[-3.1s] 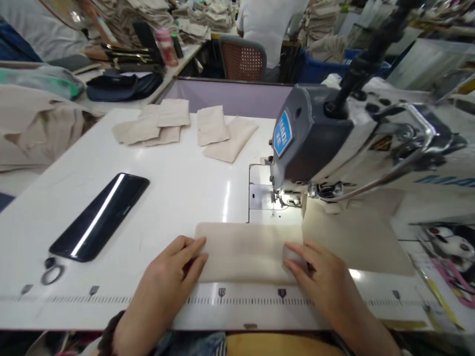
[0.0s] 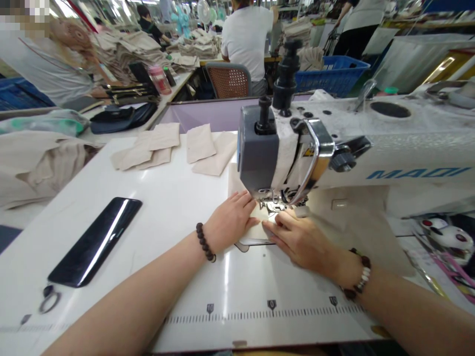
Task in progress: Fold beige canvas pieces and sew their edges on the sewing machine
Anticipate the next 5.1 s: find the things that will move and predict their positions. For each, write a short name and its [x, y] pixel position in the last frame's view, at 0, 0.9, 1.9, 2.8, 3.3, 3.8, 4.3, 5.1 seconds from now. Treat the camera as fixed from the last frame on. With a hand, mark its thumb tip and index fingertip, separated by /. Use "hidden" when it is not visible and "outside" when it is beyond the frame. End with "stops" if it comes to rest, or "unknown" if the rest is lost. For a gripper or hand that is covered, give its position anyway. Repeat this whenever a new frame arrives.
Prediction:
beige canvas piece: [249, 203] [243, 199] [216, 221] [219, 216] [217, 198] [216, 195] [235, 232] [247, 201]
left hand: [259, 219]/[254, 211] [258, 223]/[256, 225] [263, 234]/[252, 230] [254, 232]/[255, 238] [255, 213]/[258, 214] [237, 207]/[240, 199] [203, 217]/[202, 189] [259, 224]/[254, 214]
right hand: [271, 236]/[263, 226] [270, 234]/[264, 223] [275, 227]/[267, 223] [276, 233]/[268, 232] [281, 222]/[266, 215] [281, 224]/[267, 220] [281, 227]/[270, 227] [274, 235]/[267, 232]

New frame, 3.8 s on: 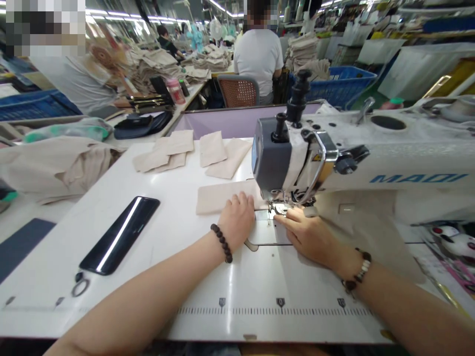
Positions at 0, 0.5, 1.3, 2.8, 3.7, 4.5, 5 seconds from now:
beige canvas piece: [229, 196] [246, 232] [257, 203] [252, 193] [228, 214] [228, 229] [231, 218]
left hand: [247, 208]/[250, 201] [217, 216]/[217, 190] [268, 225]/[264, 215] [267, 218]/[266, 220] [270, 244]/[261, 239] [268, 251]/[266, 255] [267, 239]/[268, 243]
right hand: [289, 226]/[276, 222] [290, 228]/[279, 228] [283, 235]/[275, 233] [280, 224]/[273, 217] [281, 230]/[274, 226] [280, 248]/[283, 250] [281, 240]/[277, 239]

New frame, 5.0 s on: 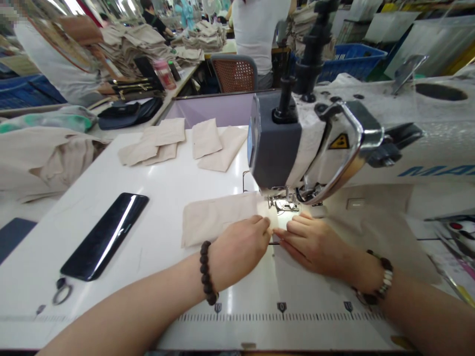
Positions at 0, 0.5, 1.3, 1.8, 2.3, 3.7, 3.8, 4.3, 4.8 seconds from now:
beige canvas piece: [226, 217] [223, 195] [222, 159] stops
beige canvas piece: [369, 232] [369, 232] [369, 232] [367, 257] [328, 335] [244, 268] [245, 267] [243, 264] [244, 262]
left hand: [267, 238]/[267, 242] [264, 216]/[268, 214] [236, 193]/[241, 177] [263, 249]/[272, 241] [247, 296]/[272, 300] [206, 266]/[211, 246] [205, 265]/[210, 246] [206, 260]/[210, 245] [208, 258]/[209, 242]
right hand: [282, 240]/[277, 237] [279, 225]/[272, 213] [297, 228]/[291, 225] [358, 260]/[357, 272] outside/[357, 330] [294, 268]/[287, 252] [293, 267]/[288, 251] [291, 263]/[284, 251] [293, 260]/[281, 248]

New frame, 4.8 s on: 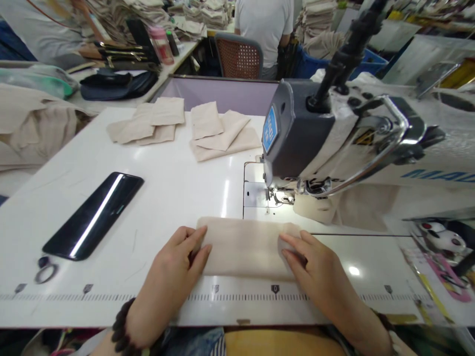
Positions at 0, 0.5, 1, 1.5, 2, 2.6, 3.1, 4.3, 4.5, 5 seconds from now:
beige canvas piece: [247, 247] [253, 249] [247, 248] [245, 252] [253, 208] [259, 193] [258, 190] [251, 174] [249, 164] [238, 175]
left hand: [208, 243]/[208, 228] [211, 245]/[221, 228] [256, 258]/[245, 224] [216, 260]/[204, 225] [255, 207]/[254, 196] [265, 210]/[266, 198] [264, 208]/[265, 200] [264, 203]/[264, 203] [264, 200]/[262, 204] [265, 208]/[260, 205]
right hand: [289, 248]/[278, 237] [288, 246]/[288, 240] [254, 270]/[248, 244] [256, 268]/[248, 244] [281, 232]/[266, 225] [282, 222]/[271, 215] [282, 221]/[271, 214] [285, 215]/[271, 201] stops

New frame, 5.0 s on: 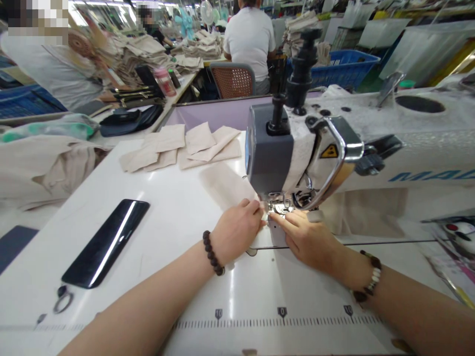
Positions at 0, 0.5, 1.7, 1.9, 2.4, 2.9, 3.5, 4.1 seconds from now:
beige canvas piece: [234, 191] [220, 228] [225, 206] [224, 201] [221, 200] [217, 237] [192, 232] [251, 223]
left hand: [265, 221]/[261, 219] [275, 235]/[266, 226] [265, 223]/[270, 223] [264, 216]/[268, 217] [253, 211]/[259, 203] [235, 260]/[246, 242] [186, 232]/[208, 198] [265, 251]/[264, 235]
right hand: [288, 229]/[271, 215] [287, 229]/[270, 217] [289, 226]/[276, 222] [289, 225]/[275, 219] [290, 227]/[277, 222] [287, 231]/[269, 222] [292, 231]/[279, 226] [290, 241]/[280, 241]

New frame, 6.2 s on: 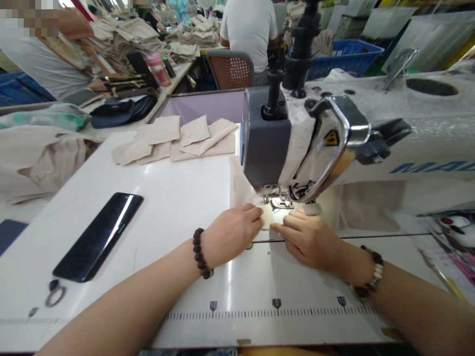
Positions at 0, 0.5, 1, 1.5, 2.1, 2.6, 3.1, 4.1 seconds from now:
beige canvas piece: [248, 198] [243, 186] [231, 183] [219, 227] [222, 224] [221, 204] [219, 193] [213, 159]
right hand: [284, 233]/[276, 235] [286, 220]/[272, 214] [287, 221]/[272, 214] [287, 220]/[270, 213] [284, 244]/[279, 247] [285, 223]/[269, 213] [284, 223]/[268, 211] [327, 212]/[334, 217]

